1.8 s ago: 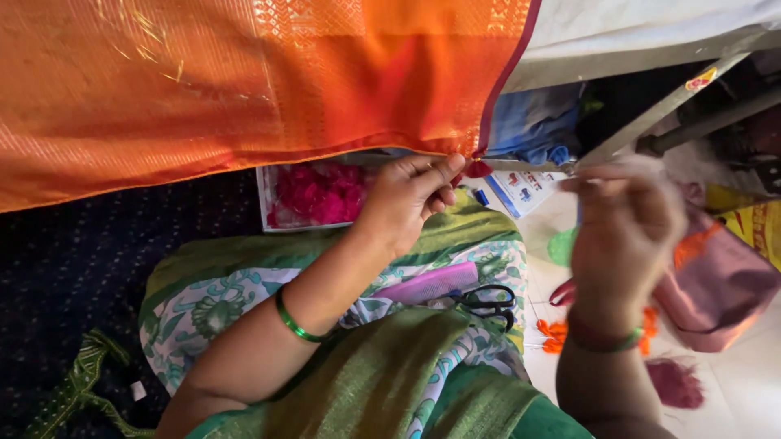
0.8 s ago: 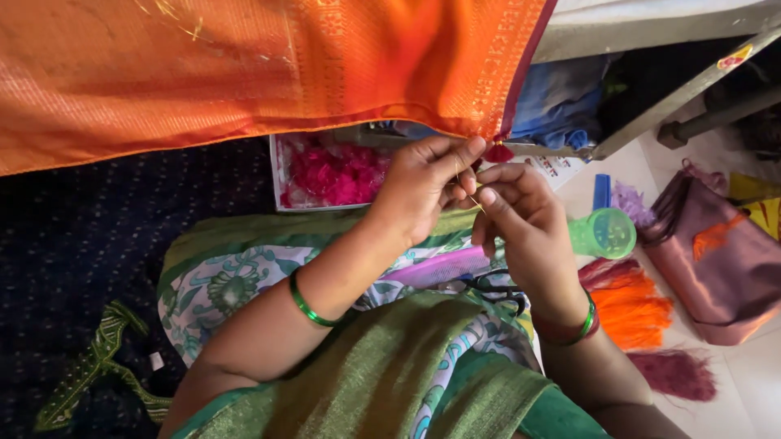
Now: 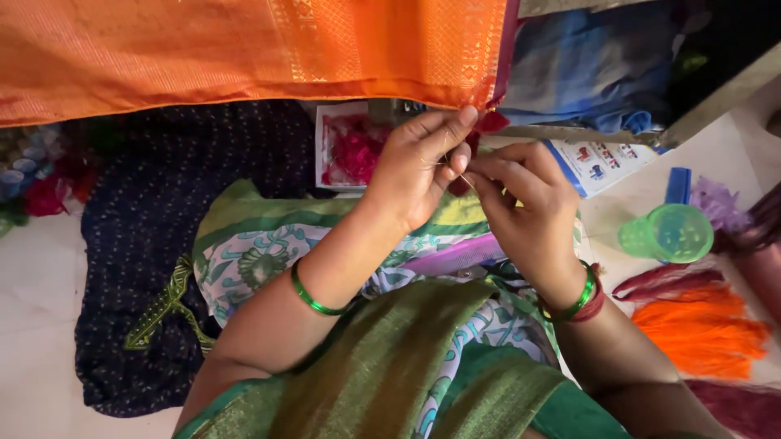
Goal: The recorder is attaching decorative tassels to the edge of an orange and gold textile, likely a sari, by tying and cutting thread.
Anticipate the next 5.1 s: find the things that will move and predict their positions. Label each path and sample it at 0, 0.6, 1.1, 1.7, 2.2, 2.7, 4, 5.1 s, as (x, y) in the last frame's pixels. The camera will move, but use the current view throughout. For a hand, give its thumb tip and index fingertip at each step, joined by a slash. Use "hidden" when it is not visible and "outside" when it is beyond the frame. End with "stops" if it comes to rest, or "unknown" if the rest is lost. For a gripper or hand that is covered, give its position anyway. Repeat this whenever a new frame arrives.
orange and gold sari: (256, 51) (253, 48) (250, 48) (242, 46) (261, 49) (250, 58) (242, 46) (238, 36)
maroon thread bundle: (463, 171) (469, 143) (467, 143) (447, 154) (431, 163) (423, 154) (430, 175) (427, 167)
thin gold thread: (461, 176) (458, 173) (457, 176) (451, 179) (448, 158) hidden hidden hidden
left hand: (465, 114)/(470, 126) (462, 112)/(467, 126) (461, 115)/(466, 128) (443, 123)/(444, 145) (453, 128)/(460, 144) (444, 125)/(448, 131) (435, 136)/(439, 137) (444, 129)/(447, 135)
right hand: (469, 178)/(475, 160) (467, 176)/(474, 159) (470, 185)/(478, 174) (472, 188)/(467, 176) (490, 135)/(467, 126) (482, 122)/(459, 110) (446, 139)/(447, 123) (444, 131)/(443, 115)

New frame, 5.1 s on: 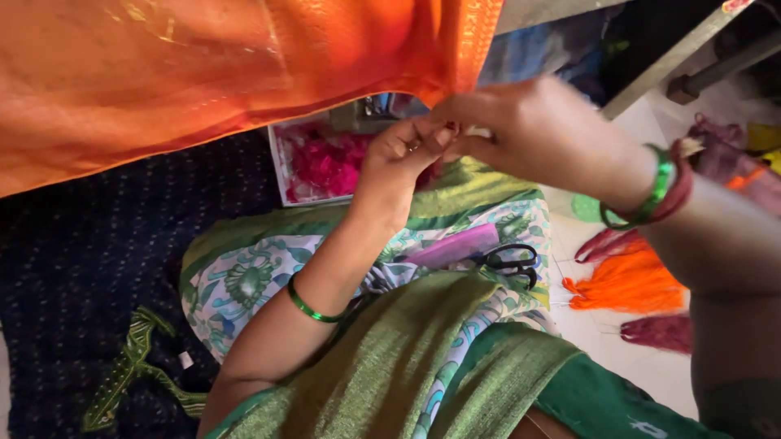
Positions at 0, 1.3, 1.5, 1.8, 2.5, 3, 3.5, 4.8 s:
orange and gold sari: (232, 68) (228, 63) (225, 68) (207, 60) (258, 64) (249, 76) (262, 70) (252, 70)
maroon thread bundle: (430, 173) (428, 167) (430, 163) (432, 156) (437, 142) (443, 154) hidden hidden
left hand: (442, 136)/(445, 141) (429, 134)/(431, 129) (427, 135)/(425, 130) (427, 132)/(425, 120) (459, 132)/(447, 129) (447, 126)/(437, 126) (460, 141)/(454, 137) (443, 137)/(441, 137)
right hand: (455, 137)/(452, 123) (501, 150)/(472, 141) (478, 147)/(446, 135) (433, 100)/(428, 98) (471, 115)/(468, 118) (461, 119)/(463, 123) (465, 115)/(485, 113) (467, 141)/(468, 125)

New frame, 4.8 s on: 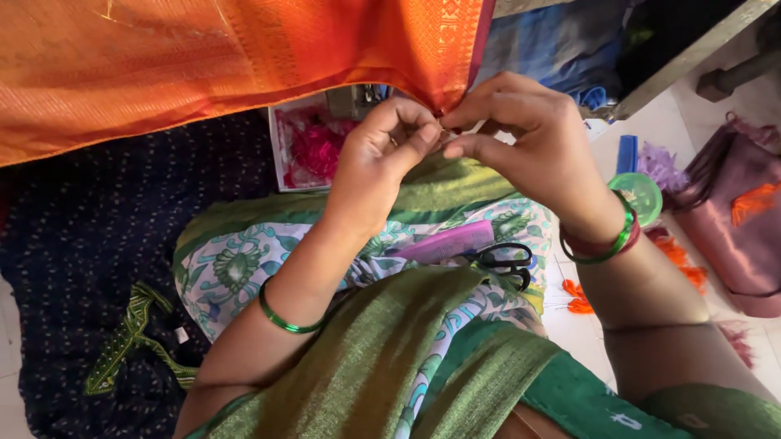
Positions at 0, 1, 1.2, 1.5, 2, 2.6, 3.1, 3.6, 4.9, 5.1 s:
orange and gold sari: (232, 59) (222, 70) (232, 67) (231, 61) (227, 61) (196, 43) (196, 27) (210, 28) (215, 58) (205, 67)
black-handled scissors: (499, 262) (499, 262) (499, 262) (499, 262) (499, 262) (499, 262) (499, 262) (499, 262) (483, 284) (486, 290)
maroon thread bundle: hidden (438, 169) (425, 171) (424, 143) (425, 163) (420, 165) (406, 140) (421, 166) (409, 153) (395, 171)
thin gold thread: hidden (447, 124) (442, 128) (435, 125) (439, 115) hidden hidden (444, 119) (419, 112) (419, 108)
left hand: (433, 133)/(431, 133) (418, 130)/(439, 95) (417, 138)/(428, 120) (416, 122)/(404, 123) (412, 106)/(409, 115) (428, 125)/(422, 125) (428, 124)/(417, 120) (421, 121)/(409, 120) (412, 132)/(411, 134) (399, 108)/(393, 112)
right hand: (456, 138)/(456, 121) (461, 132)/(465, 122) (462, 128)/(469, 122) (477, 132)/(450, 126) (476, 129)/(458, 121) (450, 117)/(446, 79) (446, 119)/(439, 102) (478, 113)/(481, 108) (505, 308)/(494, 288) (525, 315)/(516, 297)

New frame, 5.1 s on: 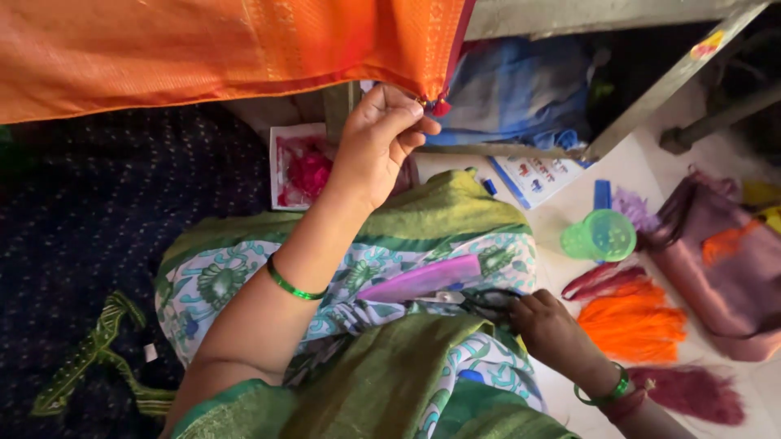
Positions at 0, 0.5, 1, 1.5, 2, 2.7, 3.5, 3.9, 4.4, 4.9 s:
orange and gold sari: (232, 51) (234, 37) (215, 34) (226, 37) (229, 35) (236, 37) (232, 48) (228, 47) (233, 47) (232, 83)
black-handled scissors: (482, 299) (524, 304) (507, 192) (545, 175) (555, 152) (557, 150) (537, 138) (501, 121) (496, 121) (488, 253)
maroon thread bundle: (409, 165) (419, 150) (422, 153) (419, 150) (419, 150) (419, 150) (408, 145) (409, 140) (410, 141) (367, 232)
left hand: (413, 109)/(408, 112) (429, 122)/(423, 128) (405, 131)/(400, 133) (418, 88)/(418, 102) (418, 87)/(428, 90) (417, 91)/(433, 94) (417, 113)/(428, 113) (415, 115)/(426, 118) (418, 115)/(429, 119) (362, 227)/(372, 234)
right hand: (519, 327)/(512, 309) (540, 340)/(529, 326) (541, 249)/(543, 245) (543, 231)/(577, 214) (566, 202)/(604, 185) (572, 200)/(595, 179) (573, 199)/(590, 158) (527, 181)/(561, 143) (529, 176)/(554, 149) (529, 280)/(522, 259)

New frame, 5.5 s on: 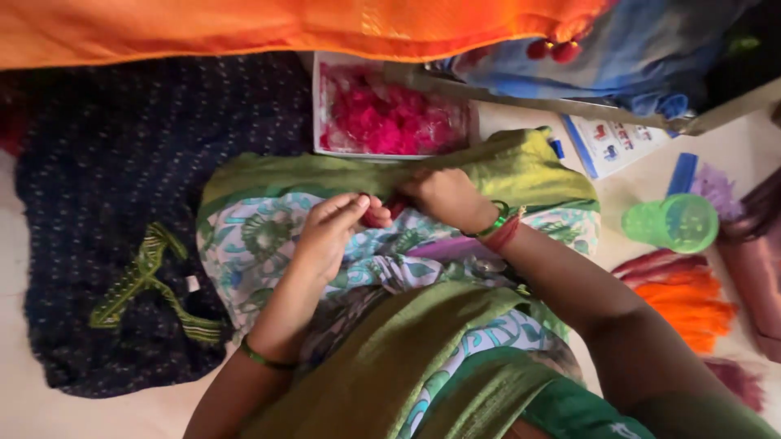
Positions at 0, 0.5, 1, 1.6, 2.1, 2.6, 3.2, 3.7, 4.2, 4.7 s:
orange and gold sari: (281, 27) outside outside outside outside outside stops
maroon thread bundle: (386, 212) (576, 81) hidden hidden (670, 177) (775, 107) outside hidden hidden hidden
left hand: (359, 200)/(374, 205) (468, 112)/(469, 59) (564, 74)/(590, 81) (574, 47)/(609, 63) (556, 86)/(564, 78) (412, 153)/(419, 142) (395, 158)/(402, 155) (403, 179)/(407, 173) (376, 157)/(374, 150) (428, 166)/(426, 160)
right hand: (417, 195)/(402, 187) (581, 116)/(583, 103) (637, 225)/(642, 192) (566, 219)/(566, 201) (672, 167)/(669, 146) outside outside (776, 228)/(780, 219) (690, 215)/(695, 204) (638, 312)/(648, 306)

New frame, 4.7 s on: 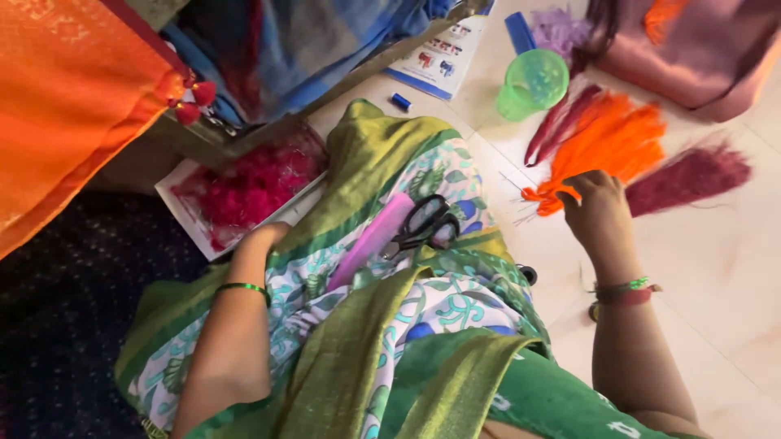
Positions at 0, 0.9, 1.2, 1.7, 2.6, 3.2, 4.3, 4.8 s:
orange and gold sari: (67, 98) (67, 98) (67, 98) (67, 98) (67, 98) (67, 98) (67, 98) outside
orange thread bundle: (592, 152) (592, 152) (592, 152) (592, 152) (597, 144) (627, 105) (445, 150) (350, 193)
left hand: (319, 203)/(317, 197) (365, 189)/(361, 190) (363, 222)/(361, 223) (347, 276)/(345, 279) (344, 211)/(344, 221) (324, 203)/(320, 200) (329, 241)/(326, 239) (201, 166)/(223, 143)
right hand: (561, 192)/(565, 180) (503, 242)/(503, 225) (507, 239)/(507, 223) (514, 250)/(516, 235) (530, 178)/(528, 167) (651, 66)/(643, 54) outside/(615, 7) (324, 152)/(316, 144)

